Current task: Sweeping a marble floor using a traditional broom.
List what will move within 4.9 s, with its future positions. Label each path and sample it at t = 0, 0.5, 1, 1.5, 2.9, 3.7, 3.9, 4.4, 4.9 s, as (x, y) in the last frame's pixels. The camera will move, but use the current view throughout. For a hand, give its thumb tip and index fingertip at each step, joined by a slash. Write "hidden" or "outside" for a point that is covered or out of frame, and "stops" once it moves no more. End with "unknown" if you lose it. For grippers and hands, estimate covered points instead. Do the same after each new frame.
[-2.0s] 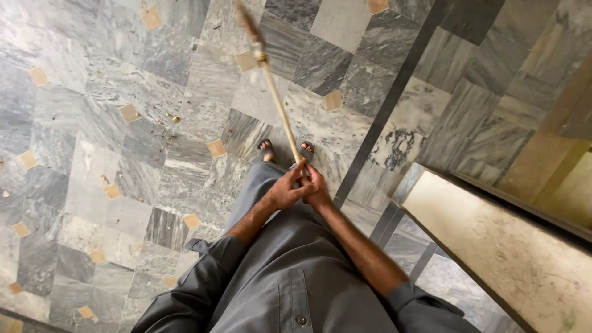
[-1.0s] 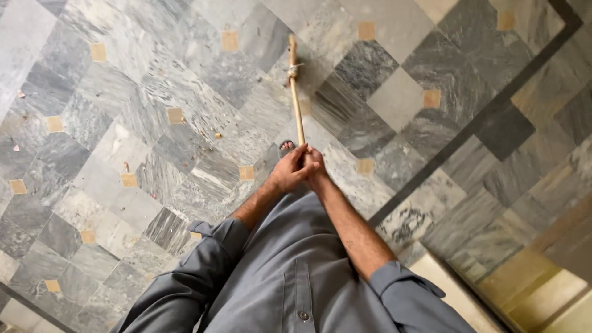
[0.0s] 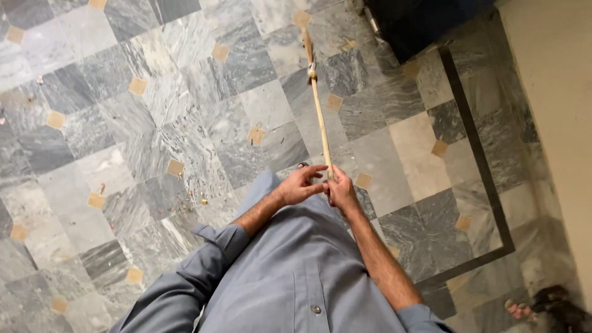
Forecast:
wooden-handled broom: (319, 113) (293, 41) outside outside outside outside outside outside outside
left hand: (326, 189)/(326, 168) (312, 76)/(308, 57) outside outside outside outside outside outside outside
right hand: (328, 179)/(327, 165) (305, 70)/(301, 69) outside outside outside outside outside outside outside

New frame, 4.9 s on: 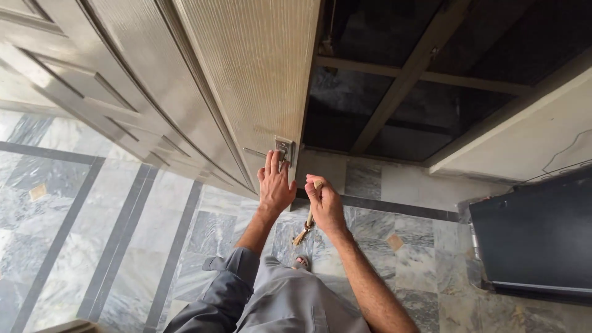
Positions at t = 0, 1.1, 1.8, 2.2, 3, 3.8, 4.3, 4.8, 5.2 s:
wooden-handled broom: (311, 213) (301, 104) (330, 109) (366, 134) (468, 273) outside outside outside outside
beige panelled door: (185, 97) outside outside (257, 29) (257, 29) hidden hidden hidden hidden
left hand: (294, 182)/(286, 161) (298, 111)/(301, 83) (305, 94)/(301, 62) (346, 121)/(344, 111) (460, 268)/(453, 281) outside outside outside outside
right hand: (307, 185)/(309, 180) (306, 76)/(310, 84) (333, 87)/(337, 95) (372, 114)/(375, 123) (482, 262)/(481, 265) outside outside outside outside

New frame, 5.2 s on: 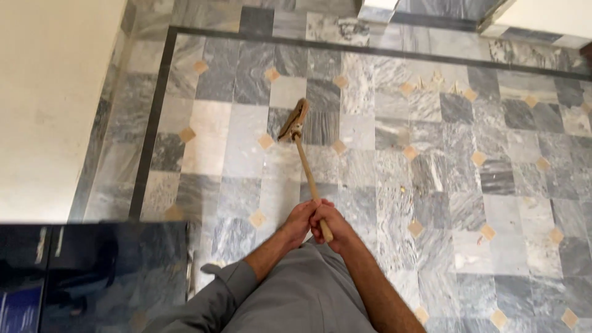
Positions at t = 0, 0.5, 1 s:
wooden-handled broom: (308, 174) (320, 71) outside
left hand: (317, 199)/(330, 205) (329, 88)/(336, 96) outside/(338, 1)
right hand: (316, 215)/(315, 218) (327, 102)/(326, 106) (329, 8)/(325, 13)

